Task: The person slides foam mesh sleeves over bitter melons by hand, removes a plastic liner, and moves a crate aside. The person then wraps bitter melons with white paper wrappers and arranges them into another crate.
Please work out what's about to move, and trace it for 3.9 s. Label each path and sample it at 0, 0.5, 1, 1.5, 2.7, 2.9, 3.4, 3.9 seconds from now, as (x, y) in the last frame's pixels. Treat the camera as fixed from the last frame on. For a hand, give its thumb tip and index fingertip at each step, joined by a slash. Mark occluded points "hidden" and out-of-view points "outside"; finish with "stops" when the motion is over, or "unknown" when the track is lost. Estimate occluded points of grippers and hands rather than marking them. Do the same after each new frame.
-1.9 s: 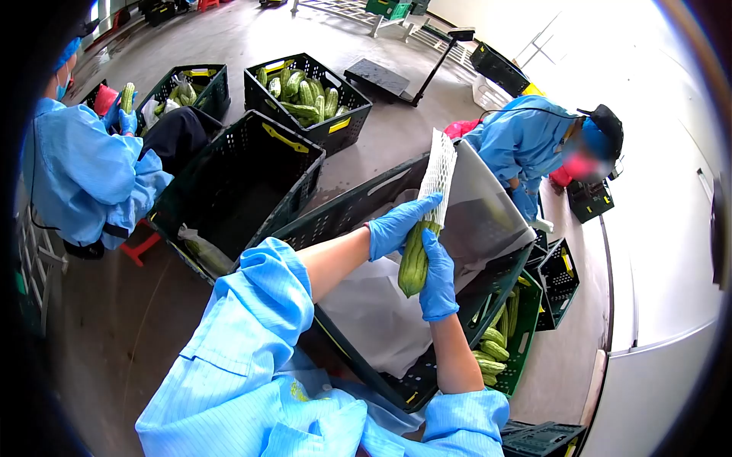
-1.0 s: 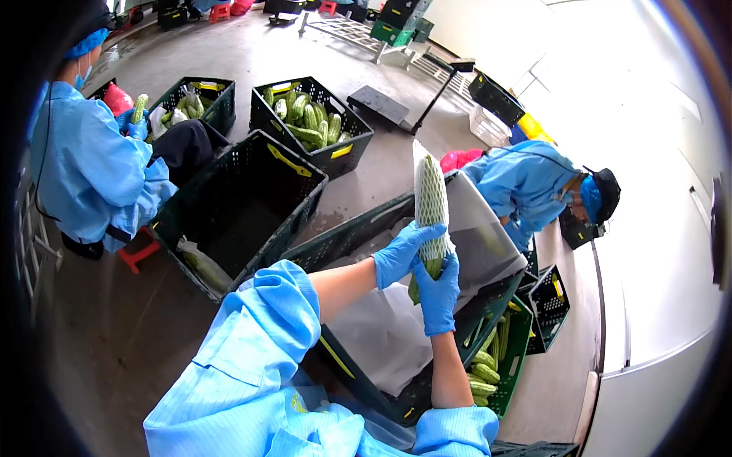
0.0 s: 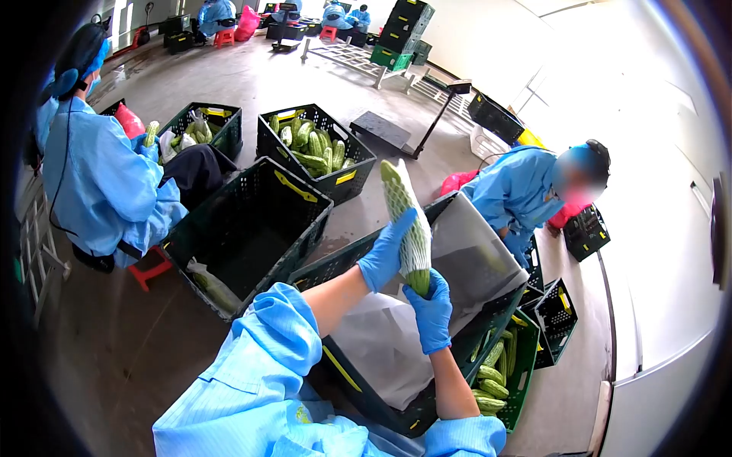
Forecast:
green bitter melon: (408, 230) (410, 227) (473, 262) (528, 283) hidden hidden hidden hidden
white foam mesh sleeve: (407, 221) (411, 225) (475, 258) (529, 281) hidden hidden hidden hidden
long green bitter melon: hidden hidden hidden hidden hidden hidden (323, 329) (356, 301)
white foam mesh sleeve: hidden hidden hidden hidden hidden hidden (320, 325) (354, 298)
left hand: (410, 213)/(423, 219) (419, 228)/(427, 232) (435, 286)/(430, 273) (377, 383)/(384, 383) (419, 313)/(419, 313) (421, 334)/(425, 333) (394, 428)/(390, 426) (390, 419)/(395, 418)
right hand: (406, 288)/(426, 271) (414, 277)/(446, 255) (476, 279)/(469, 281) (524, 300)/(529, 300) (511, 266)/(532, 253) (457, 261)/(462, 248) (327, 350)/(334, 332) (351, 320)/(360, 307)

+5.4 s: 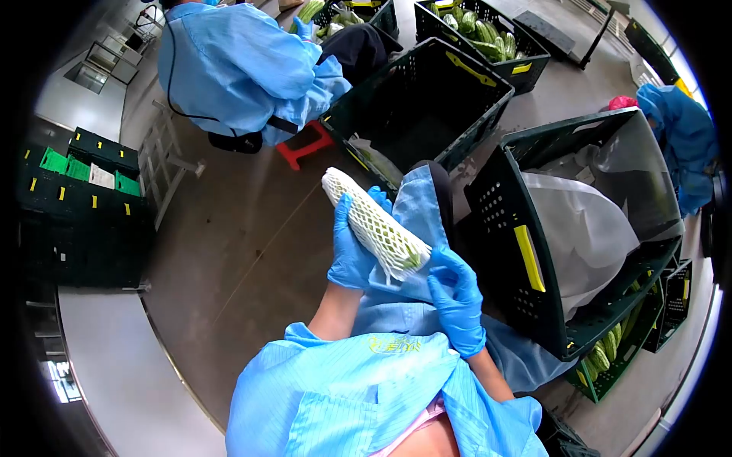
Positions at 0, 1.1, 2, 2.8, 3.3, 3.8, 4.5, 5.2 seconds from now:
long green bitter melon: (377, 227) (408, 239) (402, 252) (410, 262) (410, 249) (411, 240) (442, 237) (461, 195)
white foam mesh sleeve: (375, 225) (370, 195) (363, 221) (323, 210) (345, 208) (370, 203) (440, 232) (461, 181)
left hand: (343, 196)/(374, 189) (347, 153)/(357, 144) (340, 183)/(353, 185) (296, 191)/(317, 177) (320, 187)/(341, 178) (350, 180)/(382, 172) (454, 252)/(463, 259) (473, 202)/(479, 191)
right hand: (430, 283)/(445, 253) (423, 293)/(435, 256) (429, 269)/(428, 255) (449, 277)/(424, 286) (432, 289)/(432, 270) (431, 293)/(449, 251) (439, 294)/(472, 250) (470, 279)/(452, 253)

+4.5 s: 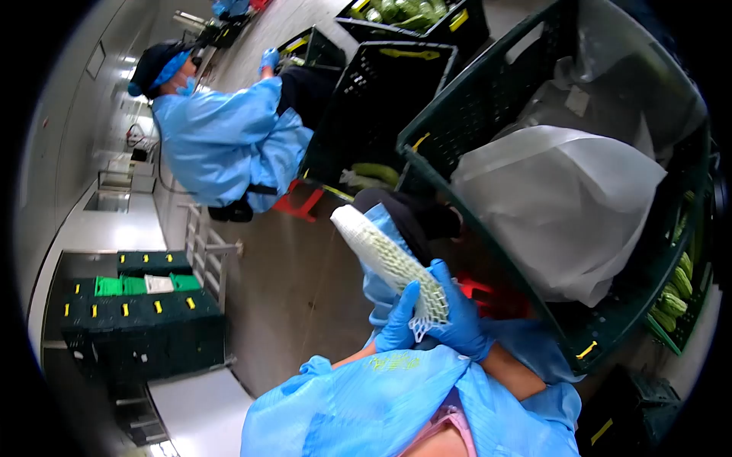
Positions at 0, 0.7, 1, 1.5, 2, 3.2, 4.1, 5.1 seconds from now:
long green bitter melon: (398, 267) (365, 235) (409, 252) (450, 269) (562, 264) (681, 84) hidden hidden
white foam mesh sleeve: (393, 263) (354, 223) (401, 236) (447, 256) (570, 240) hidden hidden hidden
left hand: (408, 281)/(437, 277) (365, 244)/(394, 216) (412, 251)/(430, 214) (414, 250)/(448, 238) (382, 201)/(405, 204) (382, 216)/(392, 215) (380, 210)/(391, 205) (390, 215)/(402, 215)
right hand: (414, 324)/(438, 268) (425, 309)/(406, 283) (461, 309)/(440, 275) (463, 331)/(456, 287) (476, 388)/(491, 326) (684, 97)/(675, 102) unknown

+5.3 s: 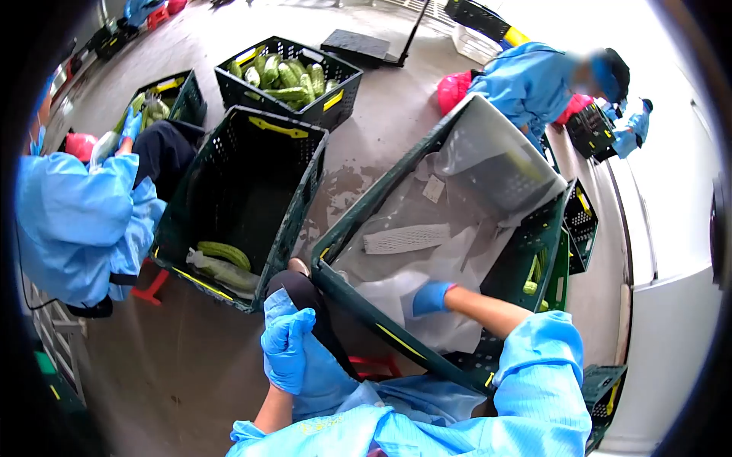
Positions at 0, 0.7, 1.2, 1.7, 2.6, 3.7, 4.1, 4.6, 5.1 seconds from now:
flat white foam mesh sleeve: (406, 239) (392, 250) hidden hidden hidden (461, 296) (538, 297) (493, 370) (481, 364)
translucent white plastic liner: (429, 240) (445, 251) (451, 248) (437, 242) (418, 288) (485, 301) (551, 359) (551, 359) (449, 286)
dark green crate with yellow handles: (440, 246) (445, 255) (446, 258) (438, 246) (443, 243) (468, 244) stops
left hand: (299, 320)/(307, 317) (295, 305)/(303, 302) (291, 309)/(304, 310) (296, 308)/(306, 307) (329, 325)/(287, 284) (481, 305)/(485, 297) (559, 344)/(555, 341) (509, 274)/(532, 243) (406, 350)/(415, 325)
right hand: (412, 321)/(412, 310) (400, 255)/(400, 233) (410, 304)/(404, 297) (511, 137)/(503, 106) (413, 325)/(401, 320) (530, 375)/(535, 365) (549, 377)/(563, 349) (509, 373)/(504, 371) (496, 362)/(494, 357)

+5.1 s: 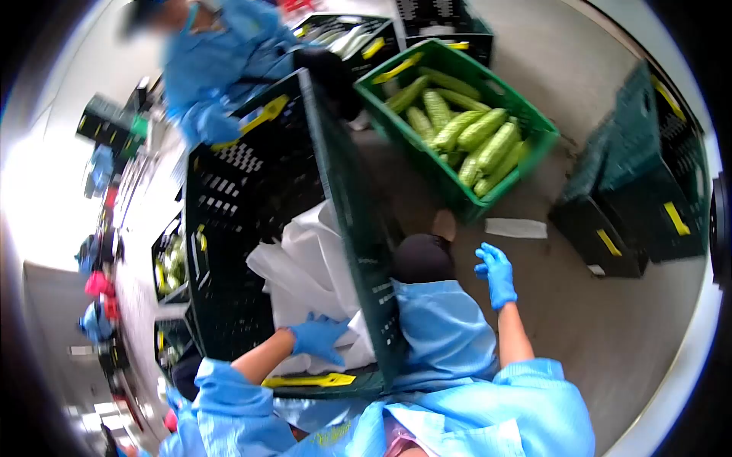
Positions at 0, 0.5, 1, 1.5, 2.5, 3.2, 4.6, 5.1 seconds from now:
translucent white plastic liner: (315, 291) (320, 296) (302, 293) (335, 324) (168, 383) (181, 373) hidden (146, 381)
dark green crate with yellow handles: (288, 240) (288, 240) (283, 264) (287, 267) (280, 265) (303, 263) (274, 277) (268, 279)
left hand: (341, 365)/(350, 327) (352, 315)/(350, 309) (310, 283)/(300, 252) (372, 316)/(362, 283) (168, 382)/(165, 385) (179, 393)/(180, 393) (200, 387)/(187, 377) (224, 375)/(214, 347)
right hand: (484, 252)/(483, 245) (453, 242)/(443, 226) (384, 268)/(378, 258) (380, 261)/(378, 250) (354, 283)/(352, 271) (396, 297)/(396, 287) (354, 289)/(373, 258) (349, 293)/(357, 279)

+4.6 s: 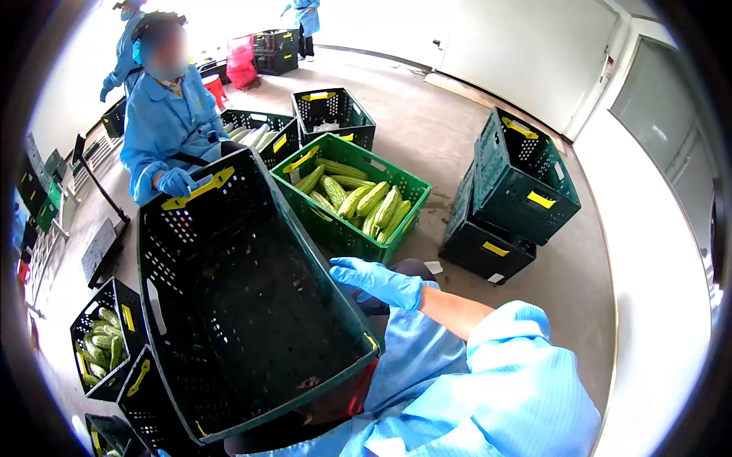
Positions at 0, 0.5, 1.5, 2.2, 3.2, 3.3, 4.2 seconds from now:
dark green crate with yellow handles: (246, 303) (255, 296) (469, 299) (549, 344) (532, 368) (533, 364) hidden
left hand: outside/(148, 455) (203, 425)/(183, 397) (494, 445)/(513, 428) (542, 395)/(569, 375) (356, 359)/(342, 339) (349, 359)/(334, 343) (326, 363)/(319, 359)
right hand: (333, 272)/(331, 267) (321, 293)/(322, 287) (515, 353)/(496, 332) (528, 376)/(514, 377) (512, 382)/(494, 392) (508, 363)/(499, 372) (427, 257)/(420, 250)

